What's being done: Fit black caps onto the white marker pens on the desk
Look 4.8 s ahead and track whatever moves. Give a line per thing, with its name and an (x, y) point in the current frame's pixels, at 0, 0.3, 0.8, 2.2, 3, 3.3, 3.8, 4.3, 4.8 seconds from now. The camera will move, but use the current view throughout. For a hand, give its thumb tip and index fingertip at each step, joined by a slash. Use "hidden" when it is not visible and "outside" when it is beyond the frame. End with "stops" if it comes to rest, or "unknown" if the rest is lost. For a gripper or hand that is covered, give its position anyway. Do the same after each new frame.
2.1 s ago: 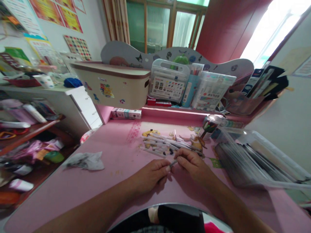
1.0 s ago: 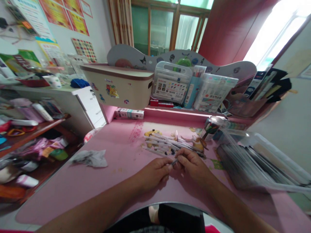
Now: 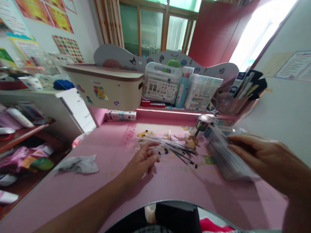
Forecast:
white translucent pen with black tip: (230, 140) (240, 145) hidden hidden hidden hidden hidden hidden hidden
white translucent pen barrel: hidden hidden hidden (143, 145) (146, 146) (147, 147) (148, 150) (150, 152) (145, 148)
thin black pen refill: hidden hidden hidden (178, 156) (167, 158) (165, 161) (165, 166) (166, 167) hidden
left hand: (160, 155)/(159, 146) (158, 153)/(159, 149) (150, 145)/(150, 144) (152, 146)/(153, 150) (149, 144)/(149, 148) (148, 144)/(149, 148) (153, 147)/(151, 152) (156, 150)/(156, 156) (144, 142)/(147, 145)
right hand: (227, 147)/(221, 141) (244, 148)/(243, 151) (235, 146)/(240, 151) (173, 147)/(172, 149) (176, 165)/(174, 165) (175, 168)/(171, 169) (173, 172)/(171, 173) (166, 164)/(167, 166) (158, 156)/(158, 159)

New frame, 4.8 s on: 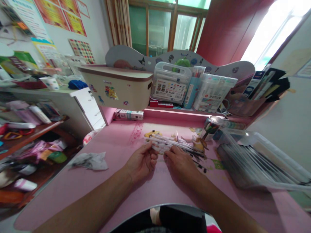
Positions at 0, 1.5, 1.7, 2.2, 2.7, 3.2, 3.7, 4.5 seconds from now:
left hand: (152, 143)/(155, 146) (157, 147)/(160, 149) (158, 148)/(162, 149) (160, 149)/(162, 149) (161, 149)/(162, 149) (163, 149)/(163, 150) stops
right hand: (166, 157)/(165, 160) (174, 157)/(172, 157) (172, 155)/(171, 151) (173, 156)/(172, 154) (173, 158)/(172, 155) (174, 157)/(172, 153) (174, 157)/(173, 156) (172, 158)/(173, 161)

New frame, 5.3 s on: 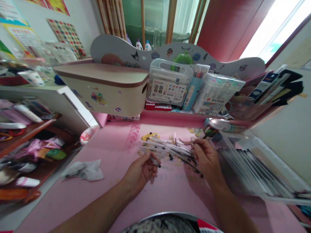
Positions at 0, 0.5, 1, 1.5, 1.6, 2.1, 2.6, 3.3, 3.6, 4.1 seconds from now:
white translucent pen barrel: (150, 157) (147, 156) (141, 155) (146, 154) (146, 154) (160, 161) (170, 160) (169, 162) stops
left hand: (150, 154)/(154, 157) (147, 152)/(150, 156) (143, 150)/(145, 153) (150, 151)/(151, 154) (151, 151)/(151, 153) (161, 162)/(163, 169) (163, 165)/(167, 173) (163, 169)/(166, 176) (163, 168)/(166, 176) (164, 168)/(169, 173)
right hand: (193, 146)/(192, 144) (186, 154)/(182, 153) (160, 164)/(157, 159) (163, 165)/(158, 164) (165, 164)/(160, 161) (176, 151)/(176, 151) (178, 152)/(177, 154) unknown

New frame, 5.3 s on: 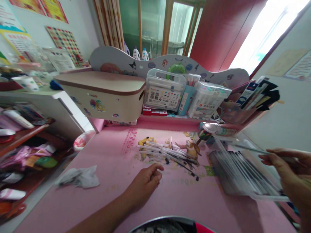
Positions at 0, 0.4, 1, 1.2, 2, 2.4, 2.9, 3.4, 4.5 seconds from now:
white translucent pen barrel: hidden hidden hidden hidden hidden (143, 156) (146, 156) (154, 160) (154, 163)
left hand: (161, 176)/(164, 173) (161, 178)/(165, 178) (161, 179)/(164, 179) (160, 177)/(163, 178) (153, 163)/(152, 162) (149, 155)/(150, 159) (150, 157)/(151, 160) (157, 164)/(157, 168) (157, 166)/(159, 171)

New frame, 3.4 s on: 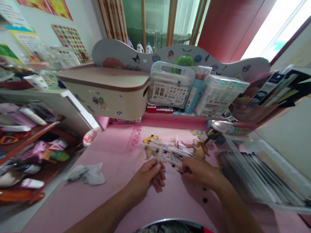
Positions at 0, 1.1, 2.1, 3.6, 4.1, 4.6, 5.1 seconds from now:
white translucent pen barrel: (159, 160) (159, 163) (159, 162) (159, 163) (164, 163) (166, 164) (158, 154)
thin black pen refill: hidden hidden (225, 202) (178, 162) (174, 160) (174, 162) (171, 138)
left hand: (163, 164)/(162, 168) (163, 166)/(165, 171) (162, 166)/(164, 171) (162, 166)/(165, 169) (160, 167)/(165, 165) (162, 168)/(166, 168) (158, 160)/(160, 161)
right hand: (185, 171)/(184, 173) (182, 161)/(180, 164) (225, 213)/(221, 207) (182, 163)/(176, 170) (182, 162)/(176, 160) (180, 164)/(176, 164) (207, 160)/(217, 146)

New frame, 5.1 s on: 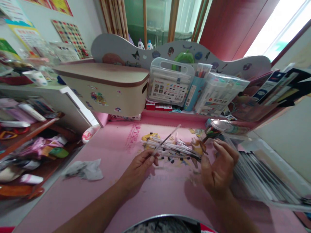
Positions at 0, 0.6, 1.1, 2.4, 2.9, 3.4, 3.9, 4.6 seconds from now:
white translucent pen barrel: (155, 151) (149, 154) (148, 161) (159, 161) (166, 166) stops
left hand: (156, 157)/(158, 158) (153, 154)/(154, 147) (151, 157)/(153, 151) (160, 163)/(162, 164) (161, 170)/(166, 166) (161, 171)/(166, 169) stops
right hand: (204, 157)/(215, 143) (198, 145)/(195, 144) (185, 154)/(181, 156) (176, 163)/(174, 162) (177, 165)/(173, 164) (175, 166)/(172, 168) (175, 167)/(172, 169) (173, 169)/(171, 169)

